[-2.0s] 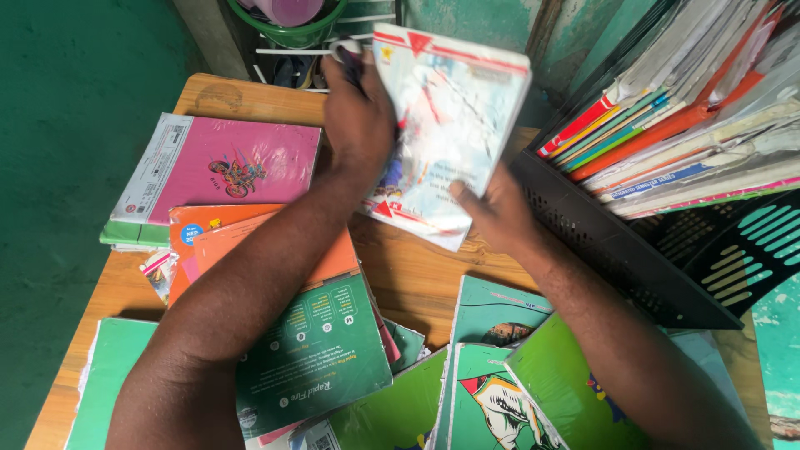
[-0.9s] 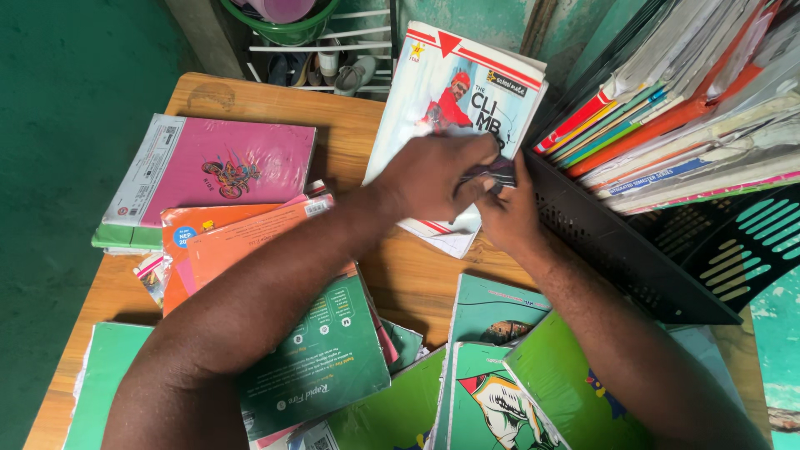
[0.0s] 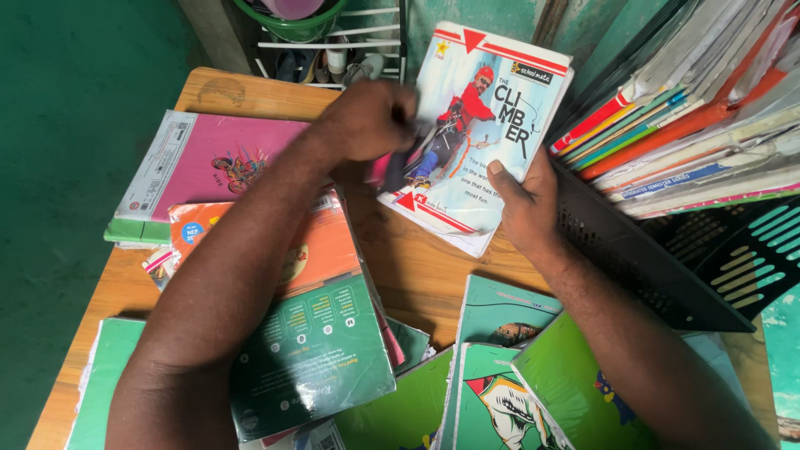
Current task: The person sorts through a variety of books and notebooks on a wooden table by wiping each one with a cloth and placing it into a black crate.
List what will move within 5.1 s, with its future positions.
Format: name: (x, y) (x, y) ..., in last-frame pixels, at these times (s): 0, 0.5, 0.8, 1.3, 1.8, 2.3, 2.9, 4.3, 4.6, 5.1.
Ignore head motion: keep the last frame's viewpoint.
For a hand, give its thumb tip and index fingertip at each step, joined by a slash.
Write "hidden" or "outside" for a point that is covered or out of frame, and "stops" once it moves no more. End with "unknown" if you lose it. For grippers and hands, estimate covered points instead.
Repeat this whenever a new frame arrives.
red and white Climber notebook: (472, 138) (437, 165) (429, 170) (467, 134) (518, 102) (519, 99) (441, 96) (466, 164) (473, 150) (458, 166)
dark cloth with pink and white stripes: (395, 160) (464, 82) (500, 113) (427, 67) (498, 205) (416, 61) (418, 47) (420, 113) (425, 102) (448, 73)
left hand: (411, 142)/(405, 122) (453, 103)/(448, 87) (474, 135)/(478, 109) (415, 75)/(398, 69) (491, 222)/(480, 200) (404, 66)/(396, 69) (432, 76)/(402, 26) (401, 86)/(393, 94) (392, 78)/(389, 89) (461, 117)/(456, 58)
right hand: (492, 167)/(501, 130) (467, 184)/(464, 150) (460, 190)/(460, 158) (486, 170)/(498, 132) (526, 156)/(554, 121) (520, 159)/(550, 113) (462, 167)/(471, 142) (480, 169)/(479, 144) (478, 171)/(483, 144) (459, 192)/(459, 170)

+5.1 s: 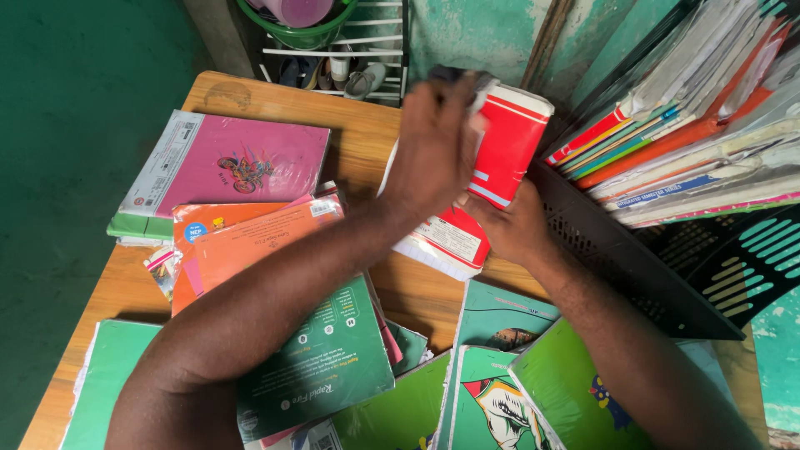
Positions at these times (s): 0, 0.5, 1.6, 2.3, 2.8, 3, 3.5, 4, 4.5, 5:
red and white Climber notebook: (465, 175) (465, 168) (450, 183) (446, 186) (426, 213) (442, 181) (497, 140) (494, 146) (489, 134) (481, 131)
dark cloth with pink and white stripes: (460, 85) (476, 116) (450, 265) (456, 265) (453, 139) (443, 112) (459, 115) (479, 136) stops
left hand: (470, 127)/(468, 71) (464, 125)/(467, 108) (452, 258)/(462, 254) (471, 257)/(472, 246) (442, 132)/(449, 104) (420, 98)/(421, 72) (431, 99)/(425, 79) (459, 129)/(456, 106) stops
right hand: (465, 200)/(465, 178) (475, 195)/(473, 182) (478, 186)/(474, 166) (511, 162)/(486, 158) (463, 212)/(460, 182) (465, 196)/(470, 160) (476, 198)/(487, 161) (479, 201)/(486, 164) (473, 199)/(474, 193) (464, 201)/(463, 185)

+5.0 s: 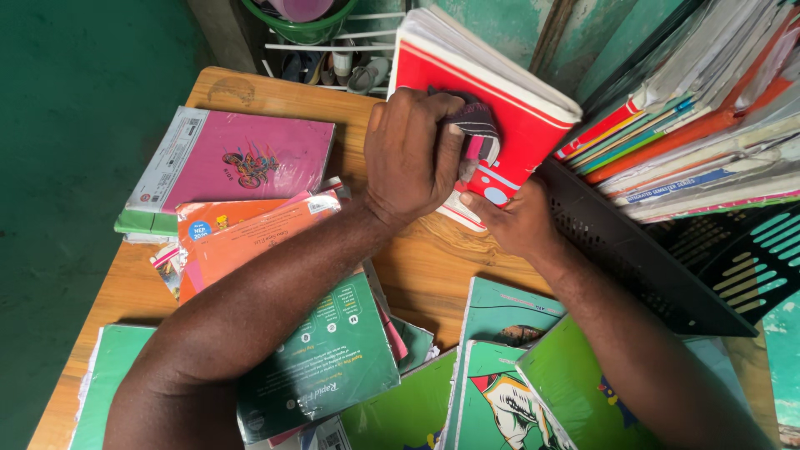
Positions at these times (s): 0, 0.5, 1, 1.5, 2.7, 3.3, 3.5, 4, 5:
red and white Climber notebook: (480, 125) (471, 129) (488, 136) (475, 144) (444, 181) (519, 132) (530, 124) (630, 94) outside
dark cloth with pink and white stripes: (472, 131) (498, 116) (491, 142) (478, 229) (480, 99) (413, 183) (399, 193) (421, 252) (421, 252)
left hand: (459, 126)/(454, 99) (507, 167)/(529, 103) (471, 162)/(484, 139) (475, 242)/(488, 229) (476, 140)/(510, 100) (421, 131)/(415, 143) (414, 152)/(401, 170) (461, 208)/(457, 165) (709, 293)/(713, 276)
right hand: (464, 196)/(463, 181) (469, 205)/(471, 184) (476, 191)/(477, 164) (511, 178)/(501, 166) (465, 213)/(458, 206) (513, 174)/(513, 151) (520, 171)/(524, 147) (574, 180)/(587, 154) outside

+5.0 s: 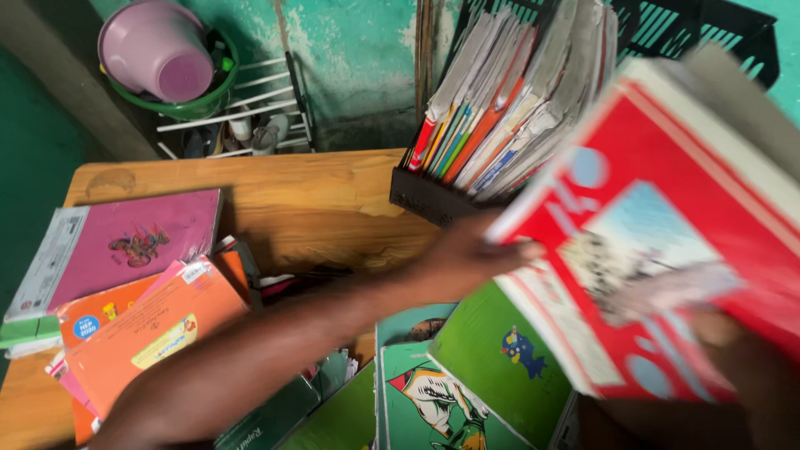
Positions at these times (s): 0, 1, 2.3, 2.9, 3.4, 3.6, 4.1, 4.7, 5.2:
red and white Climber notebook: (650, 244) (768, 117) (716, 147) (726, 146) (545, 215) stops
dark cloth with pink and white stripes: (300, 283) (300, 283) (300, 283) (300, 283) (300, 283) (300, 283) (300, 283) (300, 283) (321, 311)
lime green notebook with blue head drawing: (515, 352) (515, 352) (515, 352) (515, 352) (515, 352) (519, 358) (475, 327) (353, 205) (373, 179)
left hand: (535, 259)/(544, 243) (618, 219)/(652, 173) (610, 240)/(622, 162) (637, 224)/(645, 168) (557, 260)/(528, 253) (520, 284)/(487, 256) (461, 246)/(459, 223) (239, 136)/(260, 160) (325, 323)/(328, 261)
right hand: (636, 253)/(648, 207) (728, 145)/(752, 106) (690, 137)/(695, 127) (731, 150)/(743, 138) (753, 120)/(769, 117) (741, 99)/(746, 103) (475, 123)/(480, 109) (378, 192)/(368, 178) (396, 191)/(401, 164)

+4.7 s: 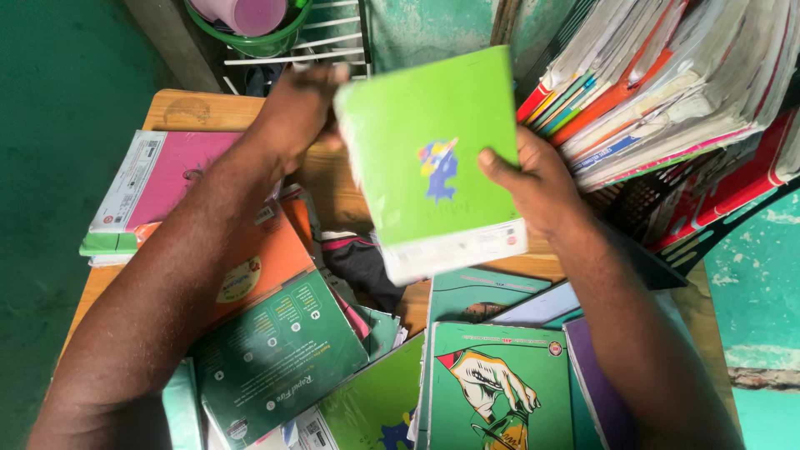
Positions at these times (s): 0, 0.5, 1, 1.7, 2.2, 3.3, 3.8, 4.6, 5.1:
dark cloth with pink and white stripes: (360, 265) (397, 266) (391, 155) (416, 144) (426, 150) (451, 202) (424, 142) (375, 85) (446, 186)
lime green notebook with blue head drawing: (435, 165) (462, 138) (429, 167) (415, 188) (434, 177) (455, 154) (427, 187) (410, 163) (441, 138)
left hand: (345, 71)/(358, 100) (387, 278)/(399, 218) (382, 154)/(369, 113) (435, 135)/(419, 122) (442, 147)/(436, 124) (465, 203)/(470, 187) (435, 120)/(423, 106) (387, 83)/(369, 76) (435, 199)/(457, 179)
right hand: (480, 154)/(468, 137) (507, 155)/(514, 127) (466, 170)/(469, 138) (448, 192)/(455, 152) (473, 182)/(483, 143) (504, 173)/(503, 143) (464, 178)/(460, 155) (441, 202)/(435, 187) (485, 170)/(470, 184)

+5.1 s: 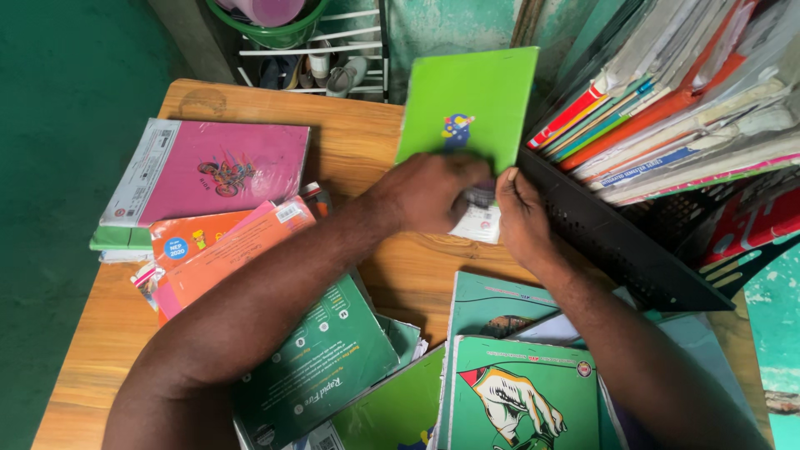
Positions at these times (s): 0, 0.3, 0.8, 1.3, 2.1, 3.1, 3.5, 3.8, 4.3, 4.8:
dark cloth with pink and white stripes: (475, 190) (456, 236) (466, 173) (456, 120) (483, 141) (483, 200) (462, 260) (433, 202) (395, 132) (405, 137)
lime green notebook with blue head drawing: (462, 140) (473, 129) (450, 153) (418, 200) (433, 194) (462, 166) (470, 159) (485, 153) (479, 140) (434, 143)
left hand: (457, 203)/(481, 182) (443, 244)/(455, 238) (463, 191)/(482, 170) (462, 111)/(462, 86) (483, 157)/(503, 114) (493, 248)/(496, 224) (468, 262)/(476, 254) (424, 214)/(436, 201) (420, 115)/(423, 103) (430, 129)/(417, 107)
right hand: (507, 174)/(490, 188) (513, 167)/(492, 153) (480, 198)/(477, 165) (460, 229)/(445, 196) (468, 201)/(463, 178) (538, 177)/(506, 152) (518, 173)/(507, 149) (524, 171)/(511, 146) (523, 175)/(512, 147) (461, 205)/(472, 170)

